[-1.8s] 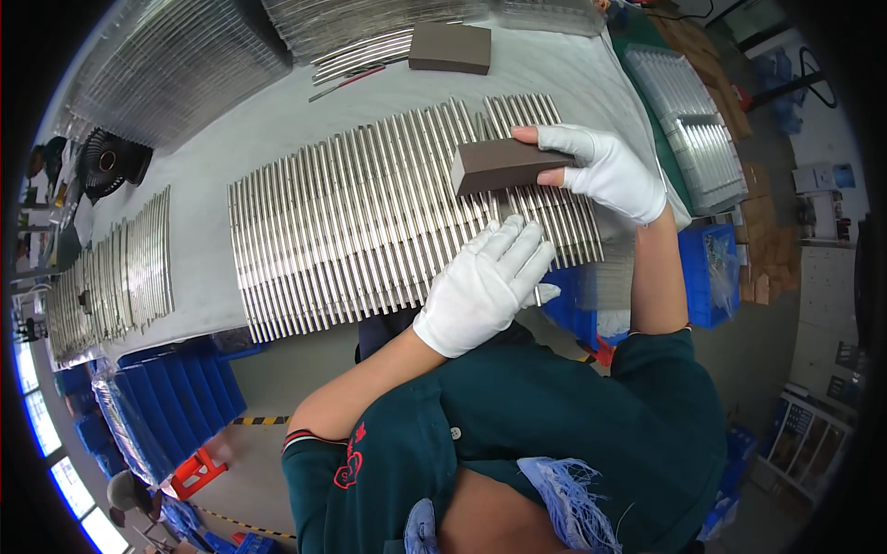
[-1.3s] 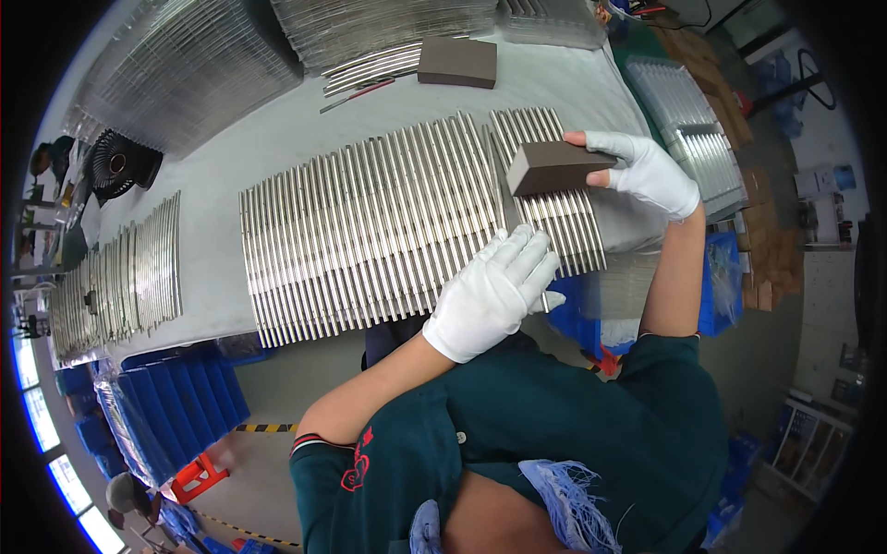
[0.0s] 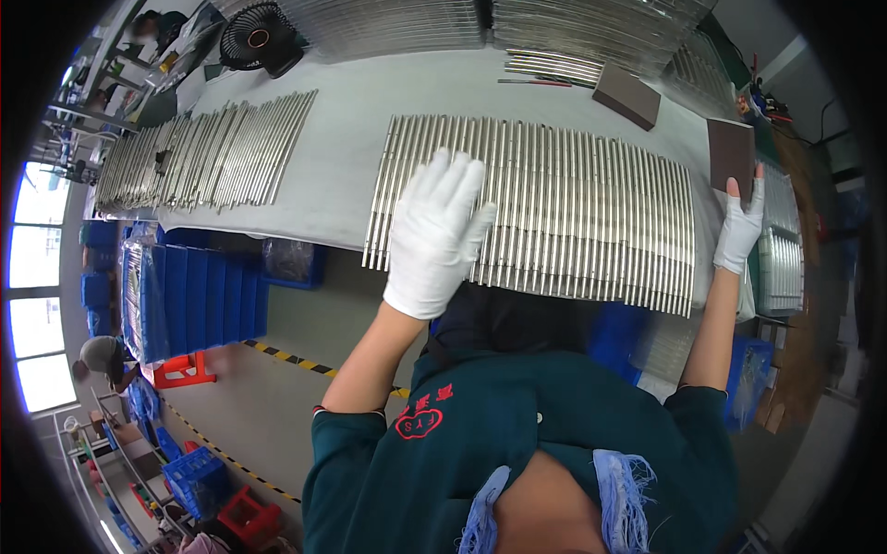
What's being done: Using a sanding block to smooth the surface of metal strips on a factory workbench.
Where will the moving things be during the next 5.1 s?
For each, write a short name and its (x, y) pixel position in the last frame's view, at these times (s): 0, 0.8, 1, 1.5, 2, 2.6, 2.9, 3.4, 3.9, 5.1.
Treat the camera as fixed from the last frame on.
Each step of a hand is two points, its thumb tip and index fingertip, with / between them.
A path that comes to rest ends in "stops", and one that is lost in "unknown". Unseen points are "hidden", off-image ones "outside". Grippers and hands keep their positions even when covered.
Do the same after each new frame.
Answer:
brown sanding block: (730, 155) (741, 136) (736, 136) (735, 136) (735, 137) (734, 135) (733, 135) (730, 133) stops
row of shiny metal strips: (543, 212) (529, 204) (530, 201) (527, 195) (533, 200) (525, 200) (536, 204) (539, 207) (539, 207) (552, 211)
left hand: (491, 208)/(479, 166) (433, 295)/(391, 201) (434, 295)/(394, 202) (454, 310)/(430, 213) (420, 292)/(384, 211) (436, 320)/(412, 227) (417, 293)/(377, 214) (474, 297)/(470, 214) (457, 296)/(461, 231) (441, 303)/(428, 221)
right hand: (731, 177)/(756, 163) (741, 151)/(762, 149) (738, 153)/(759, 148) (736, 152)/(757, 146) (738, 154)/(758, 147) (735, 151)/(757, 146) (734, 150)/(755, 145) (732, 149)/(754, 143) stops

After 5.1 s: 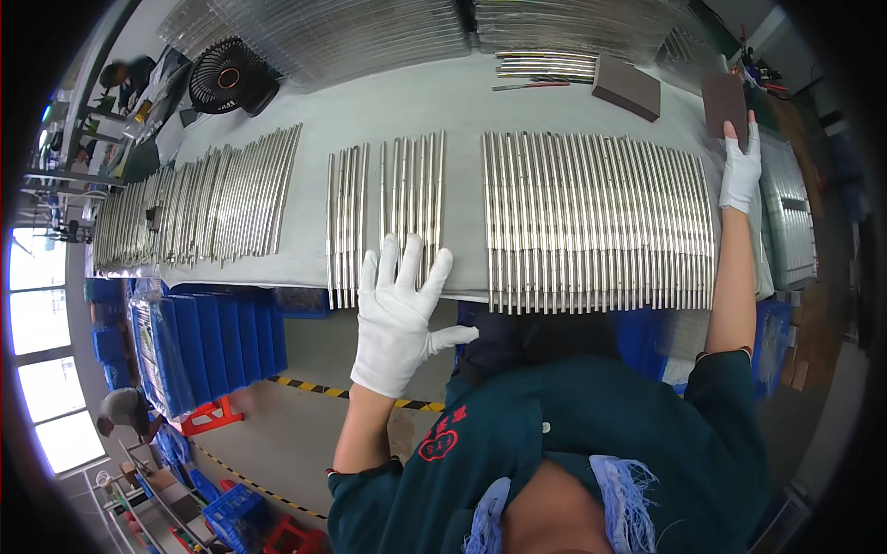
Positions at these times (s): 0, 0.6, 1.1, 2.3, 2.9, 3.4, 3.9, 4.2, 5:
brown sanding block: (723, 105) (723, 105) (721, 104) (727, 102) (737, 107) (749, 115) (720, 97) (737, 103) (738, 103)
row of shiny metal strips: (568, 222) (573, 222) (568, 223) (583, 218) (542, 218) (550, 218) (600, 214) (594, 215) (498, 224)
left hand: (468, 330)/(443, 250) (531, 347)/(541, 264) (519, 344)/(527, 262) (587, 342)/(613, 268) (552, 340)/(567, 261) (562, 345)/(584, 266) (606, 340)/(634, 257) (605, 344)/(634, 264) (609, 352)/(640, 272)
right hand: (728, 120)/(749, 111) (725, 120)/(745, 110) (725, 119)/(745, 109) (728, 118)/(750, 112) (739, 122)/(756, 120) (751, 131)/(756, 129) (722, 112)/(742, 105) (743, 121)/(749, 116) (740, 123)/(745, 115)

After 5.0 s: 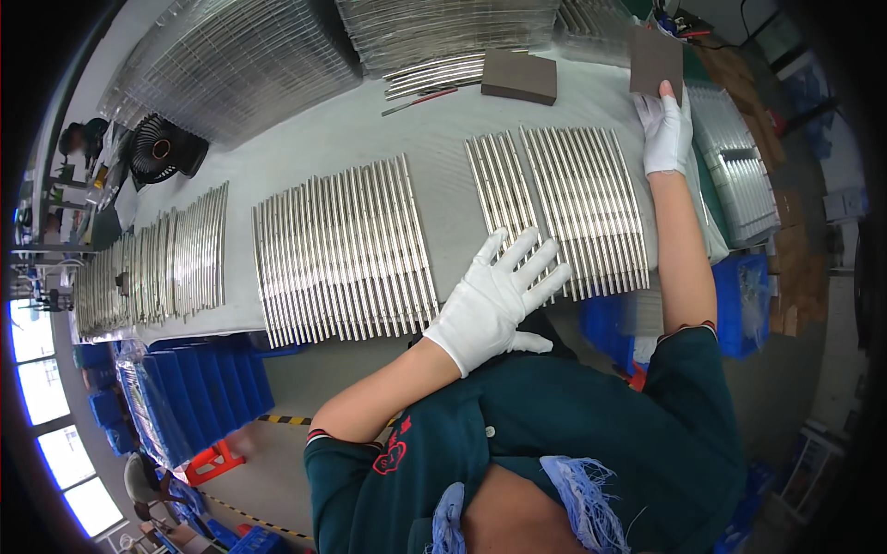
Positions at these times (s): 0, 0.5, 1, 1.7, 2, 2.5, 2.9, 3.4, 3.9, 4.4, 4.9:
brown sanding block: (657, 62) (653, 58) (484, 115) (626, 43) (625, 46) (629, 45) (635, 44) (648, 48) (652, 54) (645, 50) (642, 51)
row of shiny metal strips: (409, 244) (406, 244) (427, 237) (429, 236) (429, 233) (426, 235) (430, 235) (434, 232) stops
left hand: (546, 348)/(564, 263) (519, 346)/(525, 263) (532, 344)/(540, 268) (573, 335)/(607, 265) (541, 346)/(569, 274) (548, 347)/(578, 270) (563, 343)/(597, 268) (613, 348)/(645, 266) (599, 352)/(626, 264) (598, 353)/(627, 274) (556, 343)/(576, 267)
right hand: (661, 82)/(670, 73) (660, 79)/(660, 65) (500, 100)/(476, 83) (653, 50)/(637, 26) (654, 47)/(636, 30) (655, 56)/(632, 43) (659, 57)/(637, 45) (673, 52)/(657, 44) (673, 56)/(654, 48) (664, 57)/(646, 48) (662, 56)/(646, 45)

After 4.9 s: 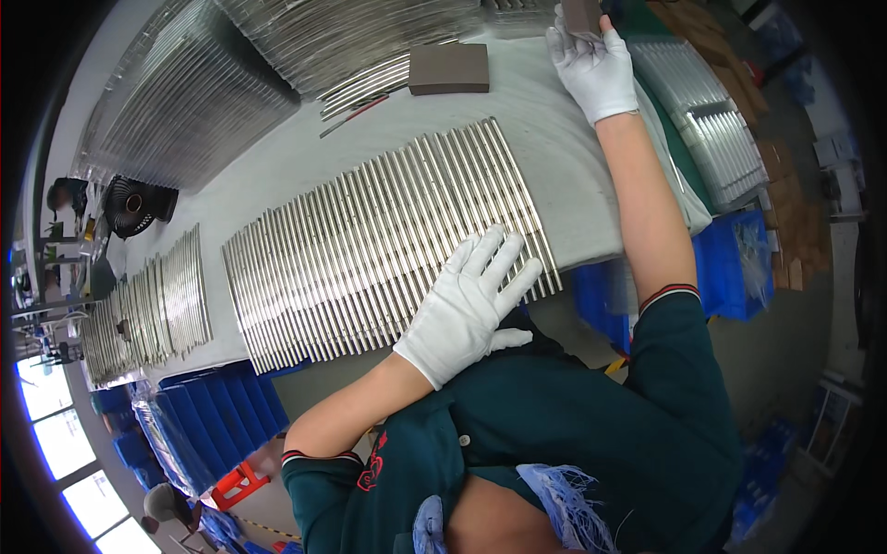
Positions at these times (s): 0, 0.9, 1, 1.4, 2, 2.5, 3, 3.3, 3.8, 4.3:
brown sanding block: (582, 14) (580, 10) (580, 7) (566, 6) (441, 76) (469, 68) (461, 71) (511, 53) (359, 129) (425, 97)
left hand: (525, 341)/(534, 261) (471, 331)/(465, 256) (472, 327)/(463, 255) (487, 321)/(477, 249) (551, 337)/(582, 274) (564, 344)/(601, 287) (563, 341)/(599, 287) (553, 349)/(581, 275) (496, 349)/(507, 275) (540, 343)/(571, 278)
right hand: (605, 15)/(586, 8) (603, 26)/(579, 13) (603, 26)/(580, 14) (593, 18)/(565, 9) (480, 62)/(427, 91) (508, 55)/(458, 80) (502, 57)/(451, 84) (551, 41)/(501, 59) (388, 103)/(356, 143) (458, 78)/(421, 116)

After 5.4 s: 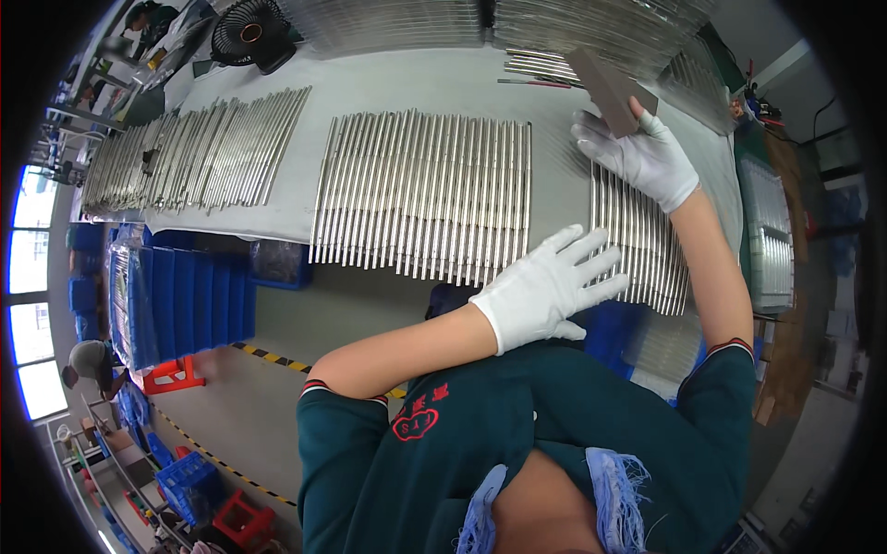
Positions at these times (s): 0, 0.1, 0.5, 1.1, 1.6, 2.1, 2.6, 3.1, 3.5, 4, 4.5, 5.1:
brown sanding block: (601, 90) (550, 84) (474, 83) (513, 83) (499, 81) (485, 65) (379, 83) (453, 84) (403, 86) (475, 86) (443, 22) (331, 88)
row of shiny metal strips: (485, 198) (486, 197) (483, 195) (514, 204) (503, 200) (540, 216) (438, 193) (482, 199) (451, 201) (495, 203) (526, 195) (509, 201)
left hand: (580, 335)/(623, 276) (555, 330)/(592, 265) (517, 319)/(543, 254) (541, 331)/(580, 279) (534, 329)/(571, 275) (524, 325)/(542, 246) (455, 305)/(452, 228) (507, 326)/(530, 267) (466, 314)/(479, 251) (497, 315)/(508, 244) (521, 256)/(506, 189) (407, 289)/(375, 210)
right hand: (634, 99)/(584, 102) (588, 87)/(536, 97) (507, 81)/(465, 101) (550, 84)/(503, 100) (536, 80)/(491, 98) (524, 64)/(474, 84) (414, 73)/(372, 107) (487, 79)/(445, 105) (439, 77)/(400, 101) (510, 79)/(468, 100) (485, 14)/(430, 40) (354, 80)/(330, 118)

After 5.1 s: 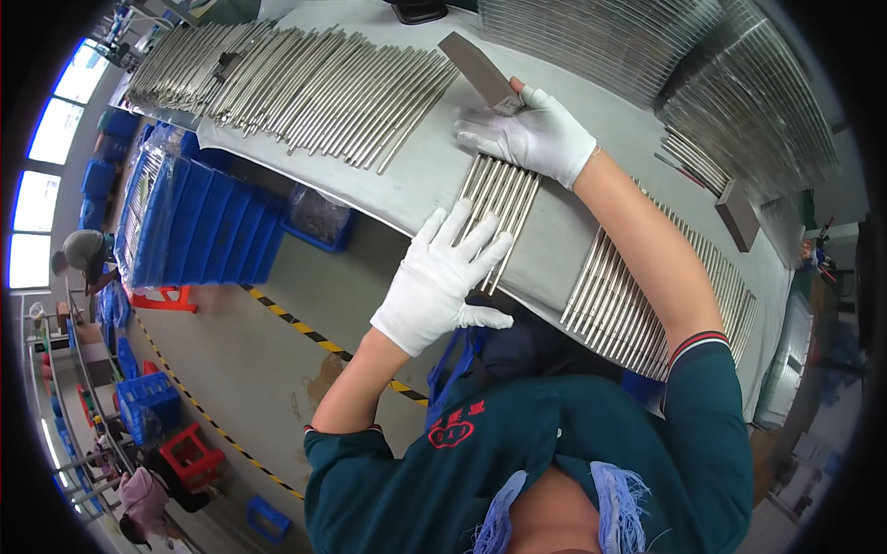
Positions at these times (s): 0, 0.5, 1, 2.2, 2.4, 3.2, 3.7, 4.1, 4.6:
brown sanding block: (481, 73) (551, 100) (486, 74) (698, 309) (694, 307) (784, 264) (784, 260) stops
row of shiny metal strips: (631, 274) (624, 280) (628, 288) (651, 289) (645, 285) (639, 286) (638, 289) (636, 286) (653, 293)
left hand: (509, 323)/(503, 230) (538, 361)/(569, 297) (496, 328)/(510, 257) (558, 186)/(547, 158) (576, 351)/(602, 259) (626, 184)/(625, 166) (626, 185)/(620, 177) (624, 194)/(624, 174) (557, 331)/(595, 295)
right hand: (512, 78)/(465, 104) (586, 107)/(551, 127) (522, 79)/(476, 100) (703, 321)/(725, 275) (672, 341)/(704, 283) (782, 257)/(797, 261) (779, 256)/(799, 257) (776, 253)/(797, 256) (774, 264)/(804, 258)

